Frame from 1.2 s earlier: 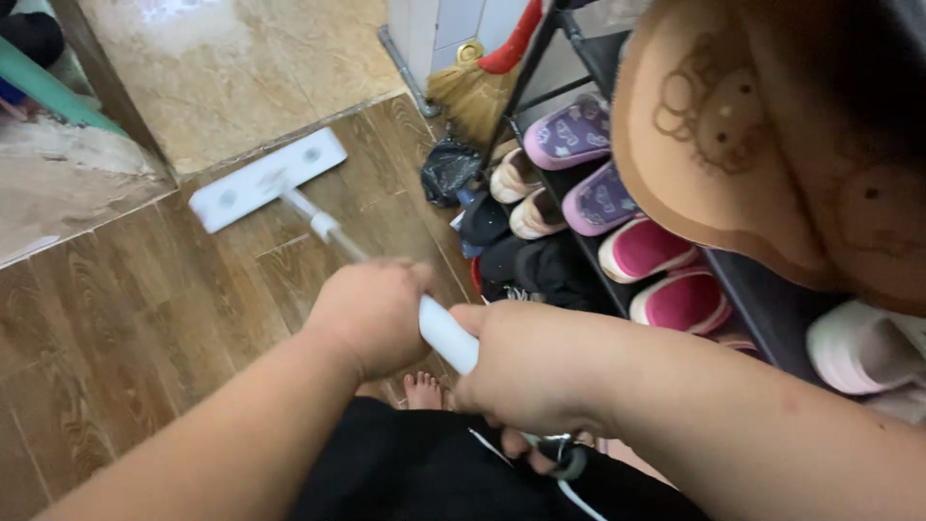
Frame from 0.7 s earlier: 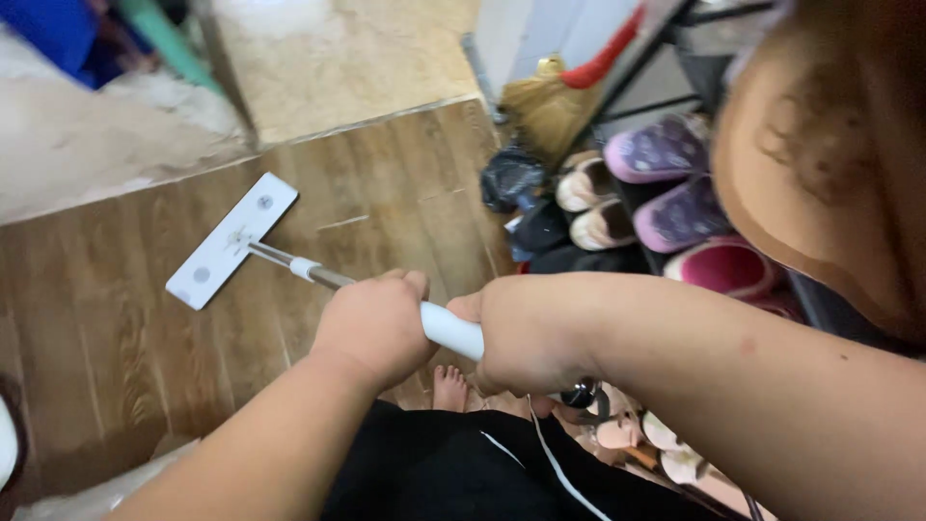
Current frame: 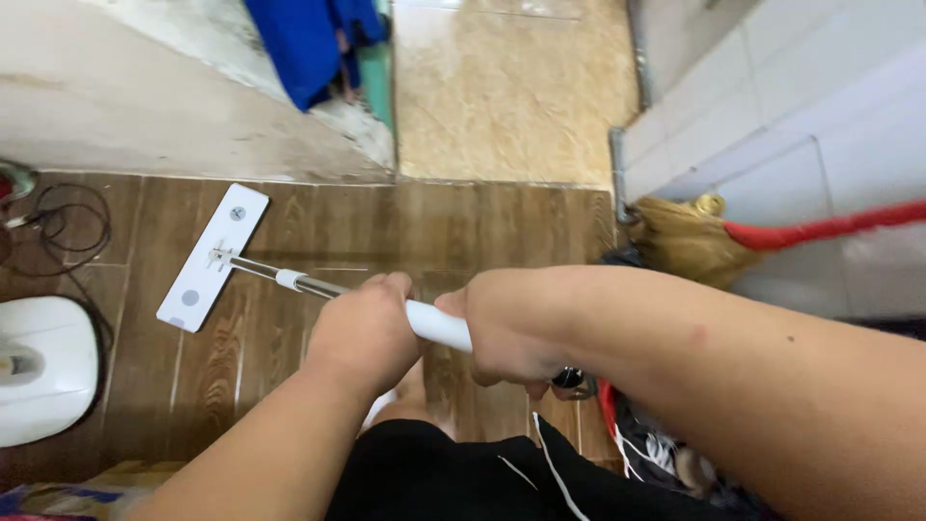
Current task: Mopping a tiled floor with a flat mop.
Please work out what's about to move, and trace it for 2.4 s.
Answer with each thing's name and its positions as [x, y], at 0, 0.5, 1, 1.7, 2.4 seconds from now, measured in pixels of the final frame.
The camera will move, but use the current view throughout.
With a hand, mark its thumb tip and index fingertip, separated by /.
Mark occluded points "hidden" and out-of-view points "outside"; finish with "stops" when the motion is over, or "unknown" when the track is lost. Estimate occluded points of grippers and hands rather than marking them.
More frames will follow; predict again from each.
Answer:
white flat mop with metal handle: [289, 279] [233, 218] [222, 198] [274, 200] [248, 229]
left hand: [413, 320]/[401, 311] [358, 266]/[351, 250] [351, 230]/[339, 223] [409, 186]/[361, 171] [367, 260]/[350, 249]
right hand: [482, 379]/[440, 335] [414, 260]/[378, 243] [394, 196]/[376, 198] [417, 173]/[403, 161] [377, 231]/[398, 255]

